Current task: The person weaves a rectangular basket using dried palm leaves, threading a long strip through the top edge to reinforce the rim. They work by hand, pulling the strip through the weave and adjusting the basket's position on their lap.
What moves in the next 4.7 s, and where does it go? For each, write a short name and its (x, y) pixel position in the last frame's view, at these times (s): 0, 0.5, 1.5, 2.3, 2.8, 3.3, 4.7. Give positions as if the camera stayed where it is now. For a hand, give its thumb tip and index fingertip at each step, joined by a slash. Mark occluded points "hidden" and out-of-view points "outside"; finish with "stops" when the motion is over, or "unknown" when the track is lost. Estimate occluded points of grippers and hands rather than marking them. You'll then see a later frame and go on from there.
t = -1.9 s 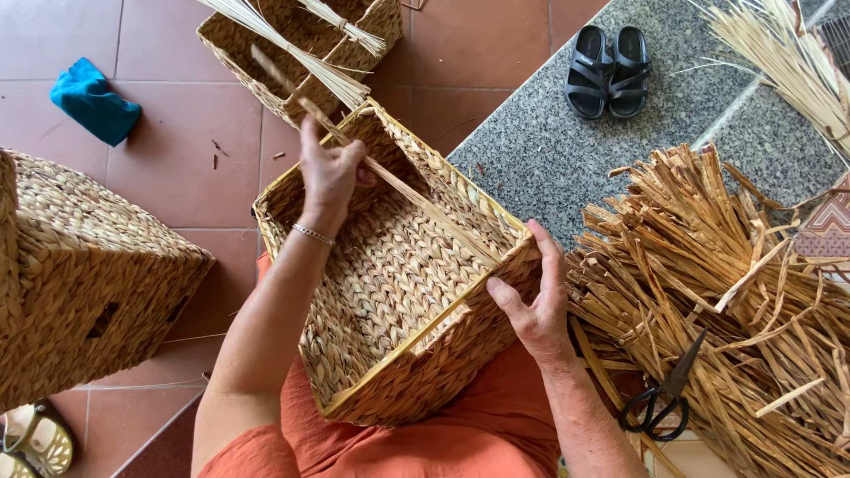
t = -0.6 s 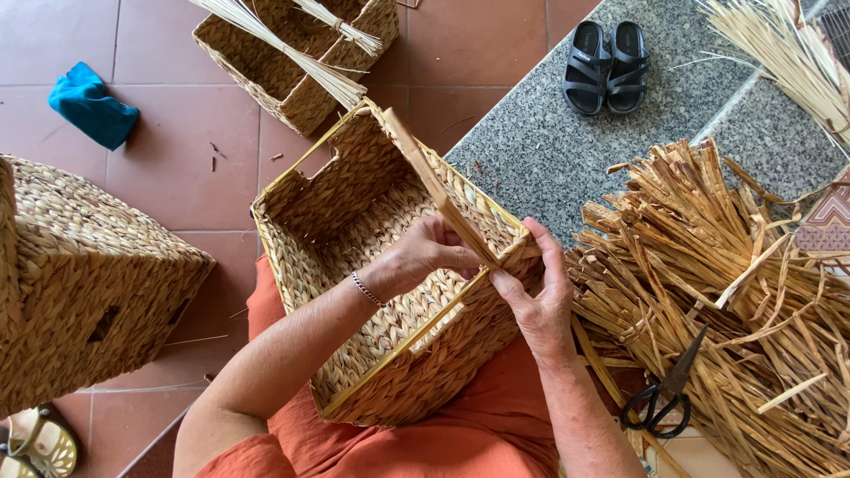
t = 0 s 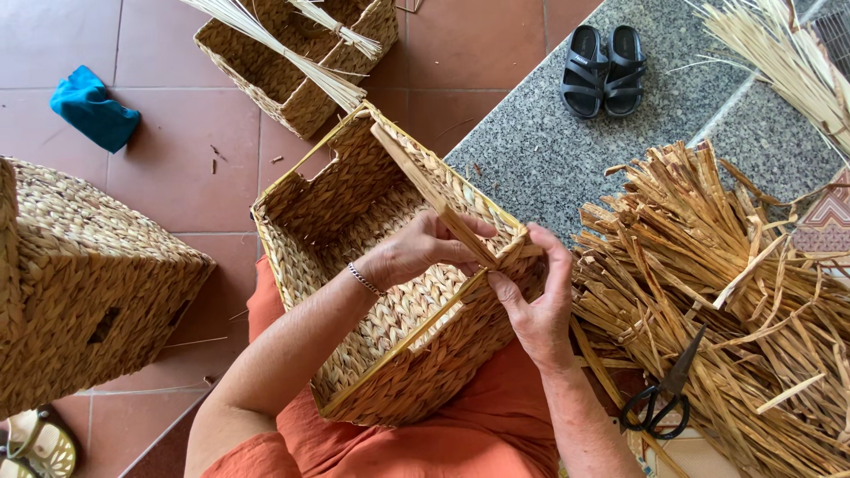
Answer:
long dried palm strip: (436, 199) (432, 199) (523, 349) (494, 329) (462, 350) (359, 260) (414, 213)
left hand: (472, 254)/(487, 235) (479, 262)/(485, 259) (475, 272)/(484, 254) (472, 292)/(476, 268) (487, 289)/(490, 257) (421, 210)/(426, 200) (456, 260)/(462, 257)
right hand: (495, 275)/(532, 237) (491, 277)/(505, 278) (581, 456)/(572, 453) (488, 333)/(493, 344) (466, 371)/(476, 365) (488, 280)/(524, 217) (489, 278)/(533, 215)

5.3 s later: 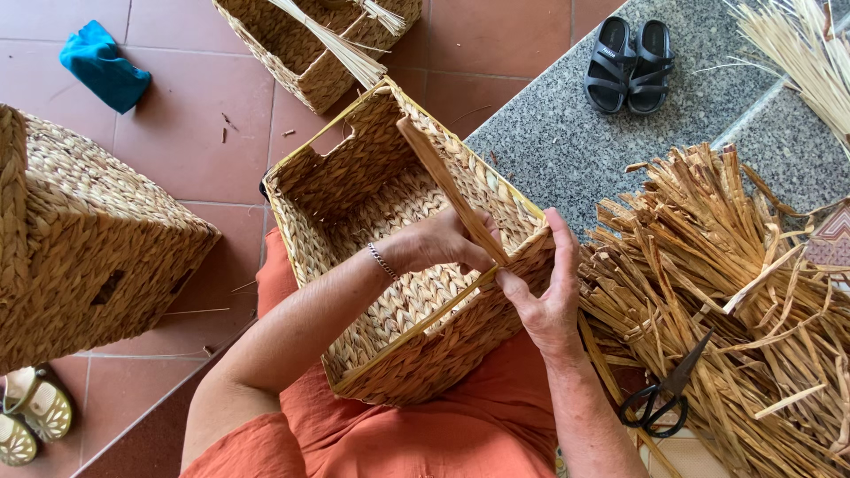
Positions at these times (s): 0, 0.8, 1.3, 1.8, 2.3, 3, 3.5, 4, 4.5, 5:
long dried palm strip: (449, 189) (462, 217) (516, 349) (512, 333) (495, 325) (432, 349) (384, 186) (377, 203) (380, 253) (410, 222)
left hand: (491, 269)/(495, 254) (491, 267)/(493, 268) (487, 269)/(494, 260) (482, 274)/(490, 252) (469, 284)/(478, 261) (456, 255)/(467, 271) (360, 159)/(299, 102) (296, 141)/(289, 143) (469, 255)/(464, 249) (484, 265)/(477, 257)
right hand: (500, 276)/(552, 214) (511, 312)/(513, 322) (567, 451)/(571, 454) (539, 416)/(539, 379) (490, 338)/(499, 359) (504, 268)/(547, 209) (497, 275)/(534, 219) (498, 278)/(535, 219) (497, 279)/(532, 221) (489, 285)/(532, 224)

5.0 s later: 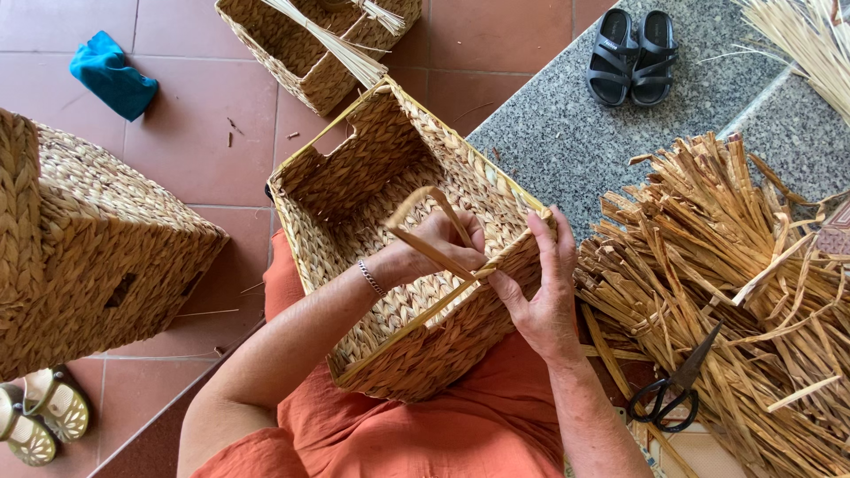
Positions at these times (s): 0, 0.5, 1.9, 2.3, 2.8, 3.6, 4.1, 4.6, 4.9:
long dried palm strip: (412, 219) (418, 227) (423, 223) (419, 245) (544, 312) (495, 293) (486, 319) (435, 405) (401, 430)
short dried palm strip: (562, 237) (562, 237) (562, 237) (562, 237) (562, 237) (562, 237) (562, 237) (546, 273) (529, 291)
left hand: (485, 261)/(479, 254) (480, 259)/(483, 255) (483, 258)/(482, 259) (477, 261)/(484, 261) (467, 255)/(477, 254) (464, 280)/(470, 239) (464, 279)/(471, 252) (436, 313)/(443, 297) (399, 335)/(415, 326)
right hand: (490, 280)/(533, 219) (490, 278)/(535, 220) (498, 269)/(533, 221) (481, 287)/(505, 271) (656, 375)/(655, 383) (494, 309)/(511, 331) (477, 341)/(493, 367) (516, 306)/(518, 310) (530, 306)/(532, 302)

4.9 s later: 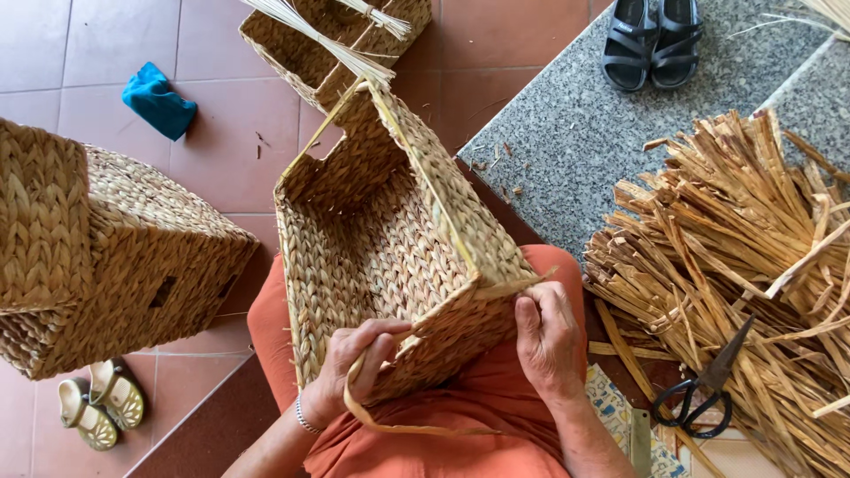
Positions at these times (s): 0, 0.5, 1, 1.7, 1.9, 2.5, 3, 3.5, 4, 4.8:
rectangular woven basket with yellow rim: (401, 250) (405, 245) (396, 241) (386, 241) (384, 243) (377, 244) (371, 244) (362, 246) (365, 245) (385, 241)
long dried palm strip: (379, 426) (359, 432) (352, 433) (352, 433) (352, 433) (352, 433) (352, 433) (352, 433) (352, 433) (308, 352)
short dried palm strip: (521, 284) (553, 242) (497, 305) (507, 297) (507, 296) (409, 246) (399, 222) (367, 207) (369, 202) (280, 245)
left hand: (388, 333)/(404, 323) (381, 370)/(401, 339) (431, 284)/(441, 274) (456, 274)/(458, 270) (456, 274)/(458, 274) (373, 249)/(372, 252) (370, 205)/(371, 208) (444, 211)/(449, 222) (432, 196)/(437, 207) (404, 283)/(402, 279)
right hand: (520, 299)/(526, 295) (585, 220)/(562, 214) (491, 266)/(477, 265) (470, 262)/(484, 277) (463, 262)/(484, 275) (493, 272)/(479, 263) (476, 270)/(471, 249) (489, 261)/(484, 243) (487, 252)/(486, 240) (507, 238)/(516, 224)

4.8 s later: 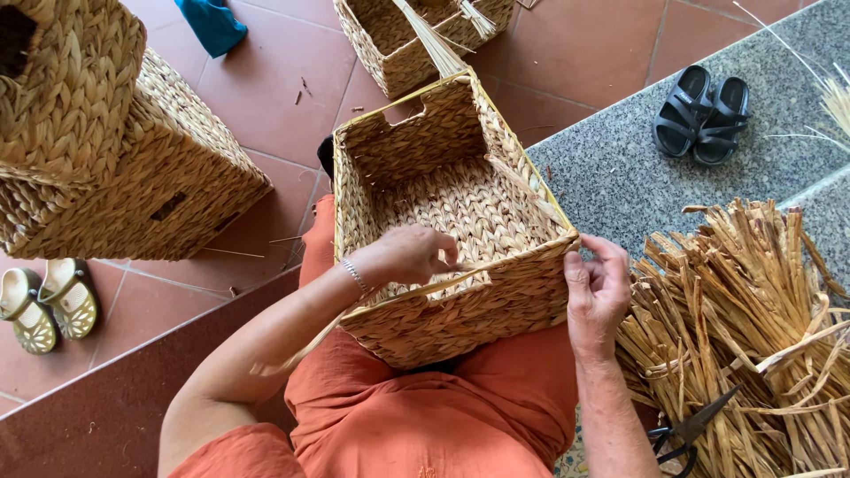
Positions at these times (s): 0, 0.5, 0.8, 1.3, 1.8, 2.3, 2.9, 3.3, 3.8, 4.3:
long dried palm strip: (359, 303) (364, 284) (443, 301) (517, 321) (519, 314) (457, 312) (461, 255) (494, 309) (403, 223) (485, 273)
left hand: (450, 268)/(447, 264) (447, 296)/(449, 294) (413, 230)/(426, 225) (422, 299)/(412, 296) (452, 280)/(452, 258) (480, 233)/(484, 237) (451, 242)/(418, 249) (480, 294)/(493, 252) (459, 257)/(448, 266) (436, 233)/(421, 213)
right hand: (571, 256)/(581, 246) (469, 295)/(465, 279) (489, 314)/(488, 320) (539, 359)/(539, 378) (514, 351)/(525, 376) (506, 330)/(475, 344) (495, 287)/(497, 302) (462, 355)/(489, 376) (498, 273)/(491, 263) (477, 293)/(482, 292)

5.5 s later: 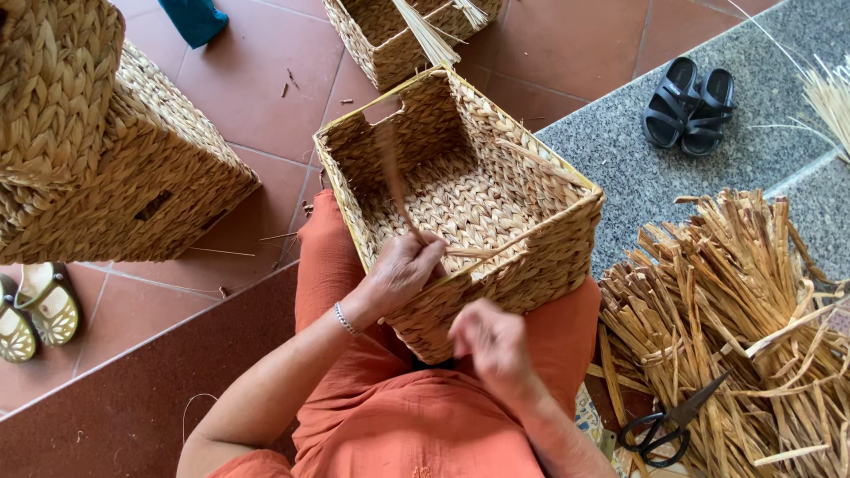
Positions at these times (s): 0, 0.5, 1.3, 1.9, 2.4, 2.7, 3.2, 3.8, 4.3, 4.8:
long dried palm strip: (414, 230) (485, 271) (476, 308) (430, 221) (476, 258) (486, 238) (472, 306) (439, 213) (495, 235) (482, 295)
left hand: (445, 246)/(447, 255) (454, 256)/(422, 197) (465, 284)/(466, 257) (458, 265)/(448, 228) (489, 275)/(477, 254) (490, 263)/(476, 259) (458, 288)/(475, 238) (466, 261)/(456, 252) (479, 264)/(472, 254) (477, 277)/(471, 271)
right hand: (466, 309)/(457, 328) (478, 280)/(483, 276) (450, 352)/(464, 363) (486, 277)/(475, 249) (480, 288)/(486, 278) (475, 305)/(484, 295) (453, 345)/(475, 359) (484, 280)/(482, 252) (482, 282)/(481, 271) (476, 309)/(493, 327)

